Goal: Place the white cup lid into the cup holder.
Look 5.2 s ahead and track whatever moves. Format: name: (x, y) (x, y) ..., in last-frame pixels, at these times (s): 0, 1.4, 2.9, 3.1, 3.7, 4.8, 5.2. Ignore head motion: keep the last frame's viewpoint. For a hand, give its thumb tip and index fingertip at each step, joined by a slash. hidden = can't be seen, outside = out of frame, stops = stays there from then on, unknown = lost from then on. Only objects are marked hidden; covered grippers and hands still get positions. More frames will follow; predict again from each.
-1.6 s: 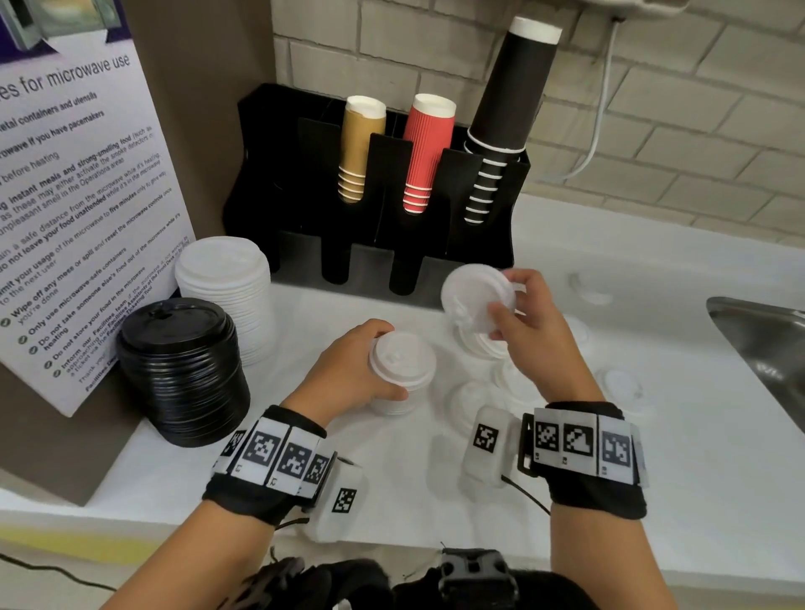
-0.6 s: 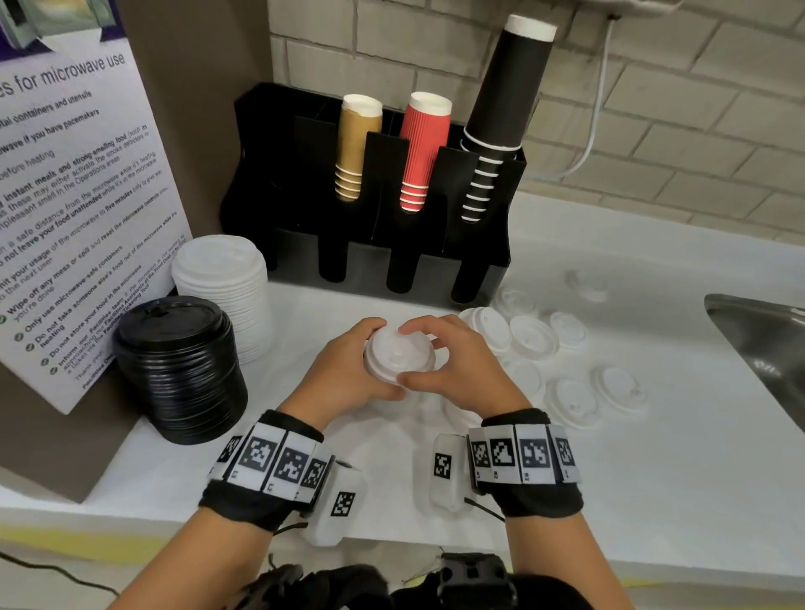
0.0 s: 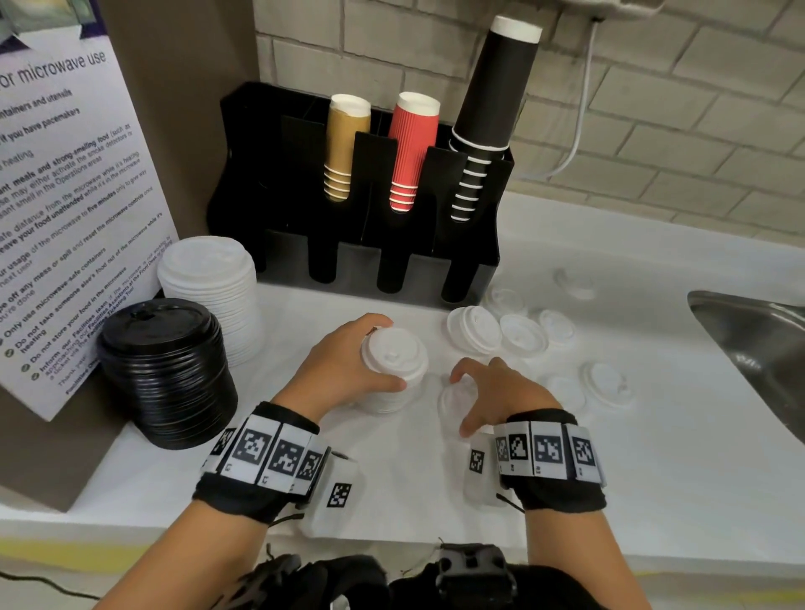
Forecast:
white cup lid: (460, 402) (395, 348) hidden hidden hidden hidden hidden
white cup lid: (481, 328) (481, 328) (396, 344) (396, 346) hidden hidden hidden
white cup lid: hidden hidden (463, 322) (463, 322) (460, 324) (434, 328) (430, 330)
left hand: (406, 383)/(393, 323) (402, 386)/(389, 326) (398, 388)/(401, 323) (396, 386)/(397, 325) (394, 384)/(391, 327) (439, 369)/(408, 292) (443, 366)/(426, 307)
right hand: (462, 434)/(452, 378) (433, 359)/(439, 334) (384, 369)/(385, 321) (426, 315)/(435, 300) (465, 316)/(491, 307) (420, 343)/(417, 309) (417, 349)/(413, 313)

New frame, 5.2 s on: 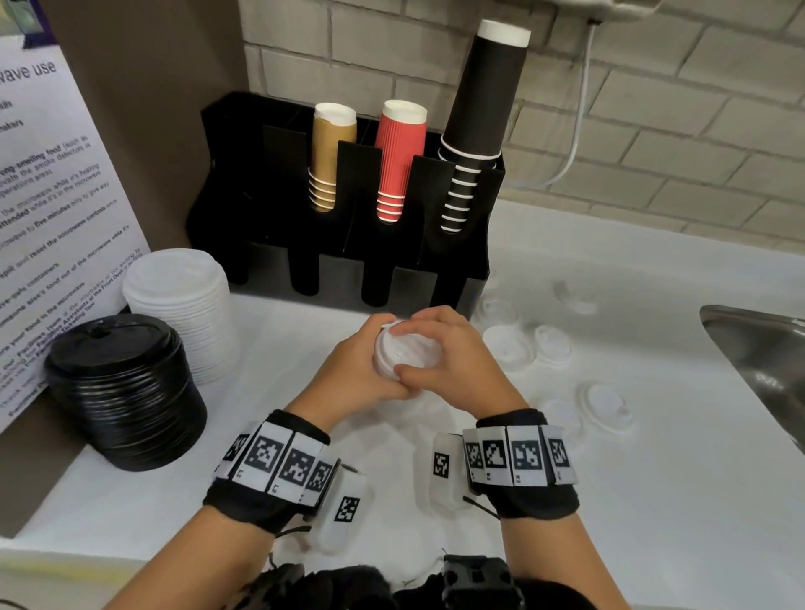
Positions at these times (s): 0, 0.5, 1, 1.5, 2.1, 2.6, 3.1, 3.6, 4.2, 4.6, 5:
white cup lid: hidden (456, 339) (456, 299) (411, 342) (410, 347) hidden hidden hidden hidden hidden hidden
white cup lid: (489, 396) (489, 396) (489, 396) (489, 396) (489, 396) (485, 392) (417, 336) (413, 347) (411, 344) stops
white cup lid: (558, 416) (558, 416) (558, 416) (558, 416) (558, 416) (558, 416) (558, 416) (558, 416) (558, 416) (558, 416) (544, 399)
left hand: (420, 387)/(406, 323) (416, 389)/(397, 325) (418, 389)/(400, 325) (420, 387)/(396, 320) (416, 387)/(415, 326) (422, 383)/(416, 327) (420, 387)/(382, 287) (420, 390)/(396, 297) (418, 379)/(402, 310) (419, 378)/(393, 299) (419, 380)/(416, 328)
right hand: (394, 369)/(391, 330) (441, 340)/(441, 361) (483, 297)/(482, 271) (400, 364)/(408, 327) (448, 338)/(443, 342) (489, 408)/(477, 367) (411, 345)/(411, 312) (397, 365)/(400, 324) (395, 360)/(406, 312) (400, 364)/(403, 317) (464, 347)/(474, 334)

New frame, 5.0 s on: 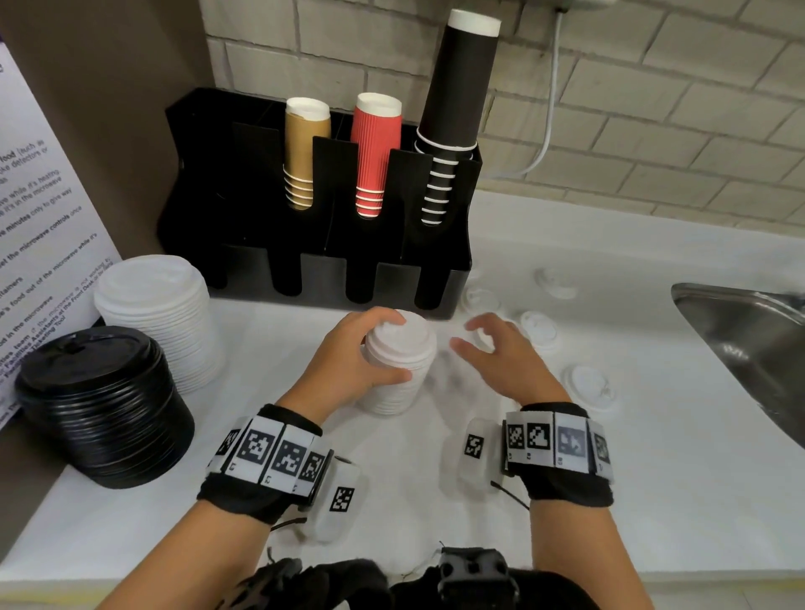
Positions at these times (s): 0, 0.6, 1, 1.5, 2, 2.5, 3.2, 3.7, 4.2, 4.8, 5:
white cup lid: (530, 384) (511, 363) (420, 334) (408, 335) (406, 334) (426, 332) (426, 332) (426, 332) hidden hidden hidden
white cup lid: (589, 386) (589, 386) (589, 386) (589, 386) (589, 386) hidden hidden (537, 381) (442, 325) (428, 333) (428, 334)
left hand: (409, 374)/(403, 323) (421, 367)/(403, 334) (429, 373)/(384, 291) (423, 372)/(380, 290) (388, 335)/(397, 308) (410, 332)/(409, 306) (446, 360)/(424, 320) (448, 360)/(422, 321) (448, 367)/(405, 295) (445, 371)/(402, 295) (446, 373)/(417, 309)
right hand: (451, 339)/(460, 325) (493, 368)/(500, 338) (403, 345)/(401, 309) (397, 351)/(392, 315) (388, 357)/(397, 322) (482, 329)/(503, 313) (576, 371)/(591, 369) (522, 398)/(538, 363) (433, 337)/(439, 296) (422, 347)/(412, 311) (415, 351)/(413, 313)

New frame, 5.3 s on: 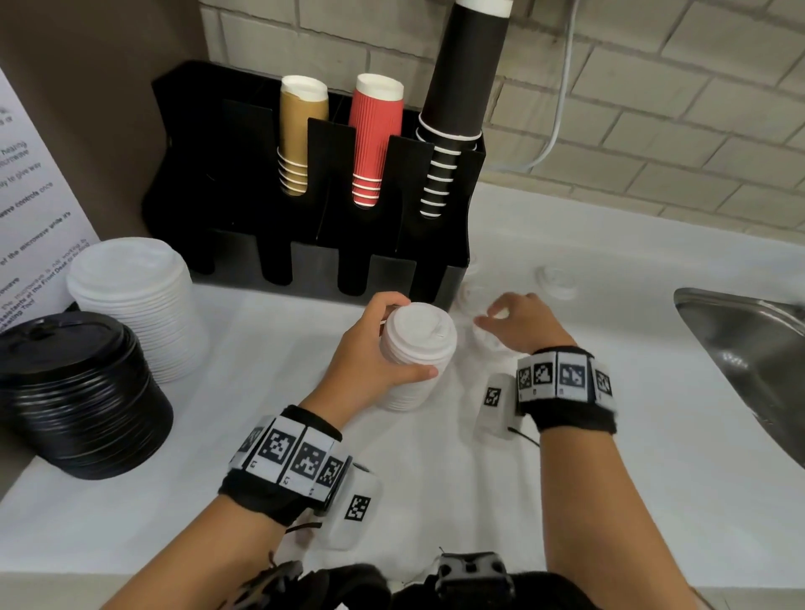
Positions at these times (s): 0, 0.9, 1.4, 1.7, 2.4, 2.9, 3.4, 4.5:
white cup lid: (492, 335) (441, 308) (427, 325) (425, 326) (424, 327) hidden hidden hidden
white cup lid: (535, 329) (535, 329) (535, 329) (535, 329) (486, 326) (440, 323) (426, 327) (428, 325)
left hand: (434, 372)/(409, 309) (438, 363)/(413, 302) (440, 362)/(408, 287) (438, 361)/(417, 318) (439, 360)/(414, 299) (440, 363)/(420, 299) (441, 365)/(407, 284) (444, 353)/(424, 310)
right hand: (475, 319)/(489, 316) (436, 326)/(460, 302) (425, 356)/(422, 316) (431, 345)/(437, 320) (522, 332)/(519, 307) (438, 330)/(438, 289) (417, 342)/(410, 294) (466, 315)/(483, 299)

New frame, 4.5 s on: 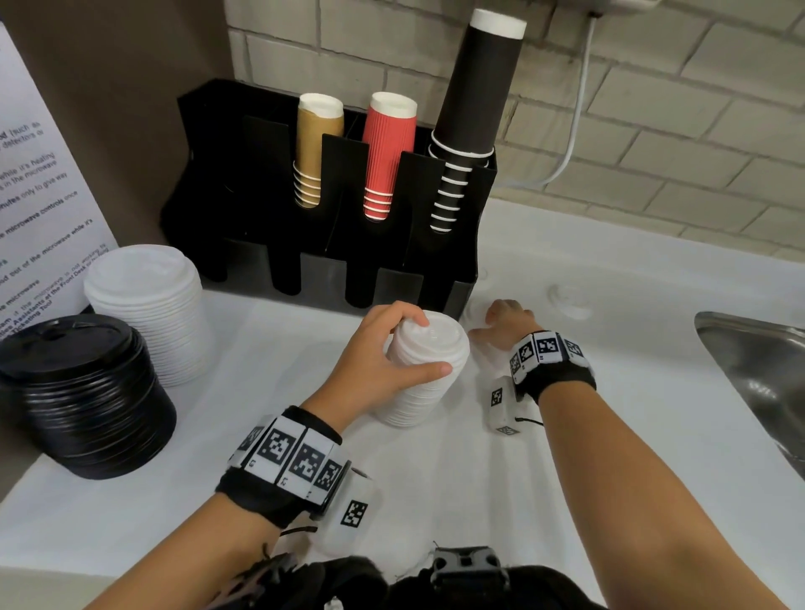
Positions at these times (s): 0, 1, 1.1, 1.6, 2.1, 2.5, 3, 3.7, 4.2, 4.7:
white cup lid: (485, 314) (434, 336) (432, 338) (432, 339) (432, 339) (432, 339) (432, 339) hidden hidden hidden
white cup lid: hidden hidden hidden hidden hidden (479, 287) (497, 275) (435, 335) stops
left hand: (445, 369)/(427, 326) (448, 380)/(414, 300) (447, 383)/(413, 299) (446, 374)/(429, 325) (440, 372)/(425, 324) (441, 371)/(427, 322) (442, 375)/(421, 311) (443, 377)/(411, 296) (444, 375)/(425, 307) (442, 372)/(429, 316)
right hand: (474, 331)/(492, 315) (427, 346)/(438, 304) (423, 352)/(434, 307) (499, 271)/(500, 269) (464, 298)/(479, 286) (461, 294)/(487, 282) (504, 280)/(499, 253) (433, 352)/(432, 296) (434, 346)/(440, 283) (535, 304)/(576, 293)

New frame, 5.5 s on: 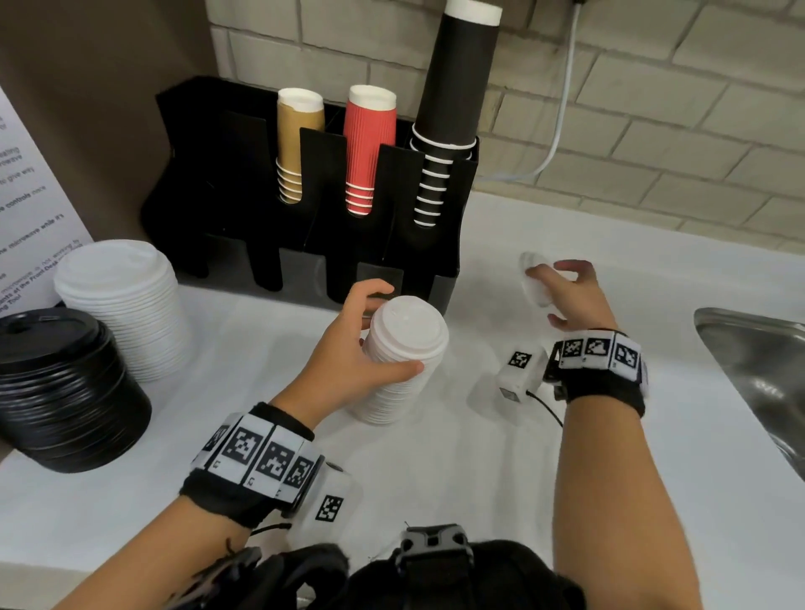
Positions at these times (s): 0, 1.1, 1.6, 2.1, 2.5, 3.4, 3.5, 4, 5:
tall stack of small white lids: (398, 360) (394, 360) (426, 330) (433, 322) (429, 315) (388, 290) stops
white cup lid: (536, 278) (401, 323) (438, 294) (445, 284) (444, 273) (418, 286) stops
short stack of white lids: hidden hidden hidden hidden hidden (262, 293) (257, 294) (256, 297) (267, 253)
left hand: (419, 366)/(395, 293) (413, 363)/(387, 317) (440, 335)/(398, 304) (403, 325)/(394, 304) (340, 299)/(344, 291) (232, 235)/(299, 249) (227, 236)/(296, 251) (231, 246)/(294, 260) (223, 280)/(257, 293)
right hand: (529, 264)/(550, 263) (396, 338)/(393, 301) (425, 316)/(431, 274) (426, 315)/(423, 257) (421, 297)/(430, 246) (247, 315)/(242, 251) (236, 319)/(238, 252) (235, 332)/(236, 262) (278, 269)/(276, 233)

